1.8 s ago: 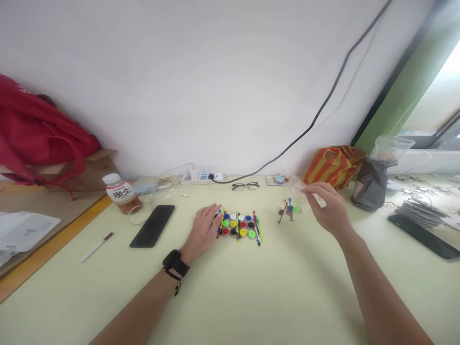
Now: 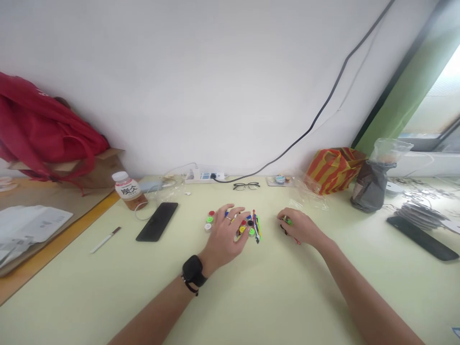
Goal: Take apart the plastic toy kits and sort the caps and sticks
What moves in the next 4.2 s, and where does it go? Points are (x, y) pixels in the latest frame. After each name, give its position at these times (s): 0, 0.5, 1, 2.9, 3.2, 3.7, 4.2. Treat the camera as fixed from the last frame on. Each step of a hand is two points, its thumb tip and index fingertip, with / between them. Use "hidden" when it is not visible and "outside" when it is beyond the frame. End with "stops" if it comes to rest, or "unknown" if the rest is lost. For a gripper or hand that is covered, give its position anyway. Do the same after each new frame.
black plastic cap: hidden (288, 223) (275, 209) hidden hidden hidden hidden
black plastic stick: hidden (290, 224) (279, 210) (279, 220) stops
green plastic cap: (289, 220) (299, 218) hidden (284, 211) (281, 206) (277, 214) (275, 224)
left hand: (249, 228)/(253, 216) (288, 232)/(288, 232) (279, 215)/(279, 206) (288, 216)/(285, 210) (286, 211)/(283, 206) (281, 219)/(281, 217) (277, 228)/(278, 228)
right hand: (282, 223)/(279, 223) (296, 220)/(291, 216) (278, 212)/(275, 210) unknown

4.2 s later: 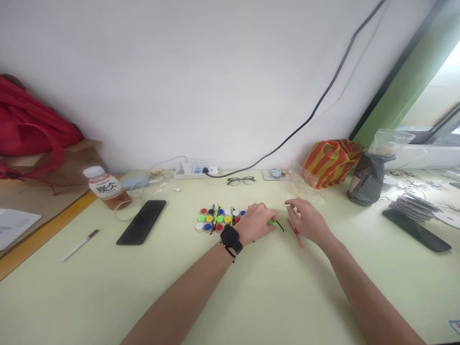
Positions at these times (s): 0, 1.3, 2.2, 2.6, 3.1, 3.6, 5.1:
blue plastic cap: hidden (278, 208) (264, 226) (262, 222) stops
blue plastic stick: hidden (281, 208) (284, 224) stops
red plastic cap: hidden hidden (295, 227) (289, 220) (279, 208) (279, 206) (271, 228)
red plastic stick: (295, 234) hidden (296, 233) (298, 225) (279, 209) (283, 207) (283, 217)
left hand: (274, 227)/(275, 226) (277, 219)/(277, 218) (264, 230)/(263, 220) (263, 227)/(264, 219) (282, 210)/(282, 203) (286, 209)/(282, 205) (271, 232)/(274, 230)
right hand: (290, 210)/(286, 206) (281, 215)/(278, 214) (296, 226)/(305, 226) (298, 223)/(304, 229) (281, 207)/(278, 210) (281, 208)/(277, 208) (294, 208)/(299, 212)

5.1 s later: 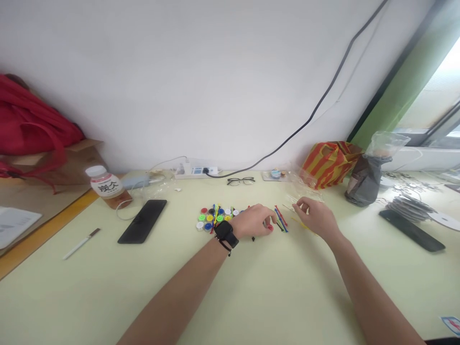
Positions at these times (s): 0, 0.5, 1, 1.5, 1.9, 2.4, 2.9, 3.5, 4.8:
yellow plastic cap: hidden hidden (281, 208) (280, 204) (278, 213) (266, 238) (264, 232) (262, 226) hidden
yellow plastic stick: (302, 223) (300, 216) (281, 213) (282, 210) (283, 219) (279, 216) (278, 218) (278, 218) hidden
white plastic cap: hidden hidden hidden hidden hidden hidden (298, 209) (294, 210) (277, 210)
white plastic stick: (290, 208) (290, 208) hidden hidden hidden hidden (295, 209) (290, 209) (280, 213)
left hand: (271, 230)/(273, 229) (268, 220)/(270, 214) (286, 212)/(285, 208) (284, 209)/(282, 205) (280, 218)/(282, 218) (266, 244)/(268, 242) (264, 233)/(267, 221) (268, 234)/(269, 217) (279, 216)/(279, 212)
right hand: (293, 207)/(298, 211) (300, 217)/(303, 219) (283, 202)/(283, 208) (281, 205)/(280, 207) (280, 215)/(280, 217) (279, 215)/(277, 208) (296, 212)/(296, 208) (292, 214)/(290, 214) (281, 214)/(279, 216)

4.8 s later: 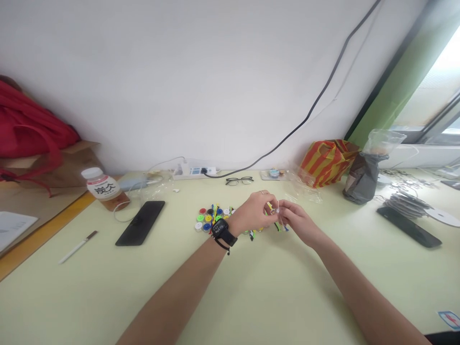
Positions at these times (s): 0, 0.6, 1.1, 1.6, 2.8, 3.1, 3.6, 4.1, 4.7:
blue plastic stick: (281, 222) (281, 222) (281, 222) (279, 224) (272, 223) (270, 223) (270, 223) hidden hidden
white plastic cap: (275, 210) (274, 232) (274, 239) (271, 234) (266, 228) stops
left hand: (277, 216)/(278, 212) (270, 235)/(278, 240) (269, 233)/(280, 234) (275, 238)/(276, 218) (263, 217)/(263, 212) (250, 194)/(250, 193) (205, 186)/(202, 193) (199, 196)/(199, 202) (191, 215)/(195, 205)
right hand: (279, 214)/(278, 216) (287, 213)/(283, 206) (281, 218)/(275, 215) (278, 219)/(274, 219) (271, 221)/(266, 220) (275, 214)/(268, 214) (278, 214)/(272, 203) stops

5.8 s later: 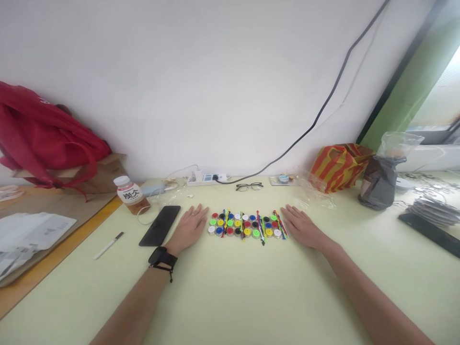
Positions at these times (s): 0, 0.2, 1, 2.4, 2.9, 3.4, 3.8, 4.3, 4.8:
white plastic stick: hidden hidden hidden hidden hidden hidden hidden (287, 211) (283, 229)
left hand: (206, 219)/(209, 209) (206, 219)/(209, 209) (207, 220)/(209, 210) (221, 217)/(212, 233) (270, 291)/(250, 289) (267, 284)/(250, 283) (268, 278)/(256, 279) (266, 280)/(257, 279) (263, 273)/(253, 276)
right hand: (286, 221)/(282, 210) (287, 222)/(282, 211) (294, 221)/(288, 215) (290, 228)/(292, 234) (291, 224)/(291, 227) (290, 224)/(291, 230) (288, 224)/(285, 223) (293, 220)/(292, 221) (278, 235)/(283, 241)

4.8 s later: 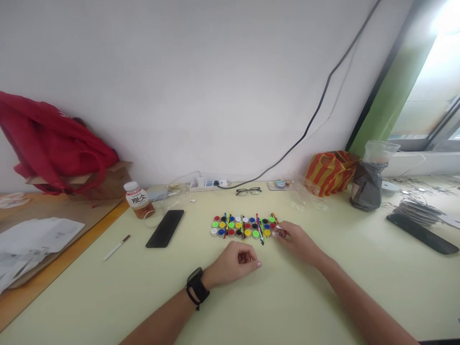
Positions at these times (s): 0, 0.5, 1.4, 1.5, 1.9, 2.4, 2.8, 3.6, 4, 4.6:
white plastic cap: (275, 233) (254, 255) (254, 256) (254, 256) (254, 256) (254, 256) (252, 255) (254, 255) (253, 255) hidden
white plastic stick: (280, 228) (258, 250) (253, 252) (253, 252) (251, 252) (252, 253) (251, 252) (255, 253) (248, 254) hidden
left hand: (263, 267)/(254, 271) (253, 267)/(251, 258) (243, 246)/(238, 255) (243, 248)/(237, 256) (240, 248)/(233, 254) (241, 249)/(234, 259) (241, 248)/(235, 257) (245, 261)/(257, 260) (239, 237)/(247, 239) (240, 240)/(248, 240)
right hand: (276, 234)/(280, 239) (256, 255)/(254, 258) (260, 251)/(255, 247) (260, 252)/(257, 248) (256, 254)/(255, 253) (261, 254)/(260, 252) (257, 253)/(260, 253) (260, 253)/(260, 257) (260, 250)/(262, 258) (259, 262)/(250, 258)

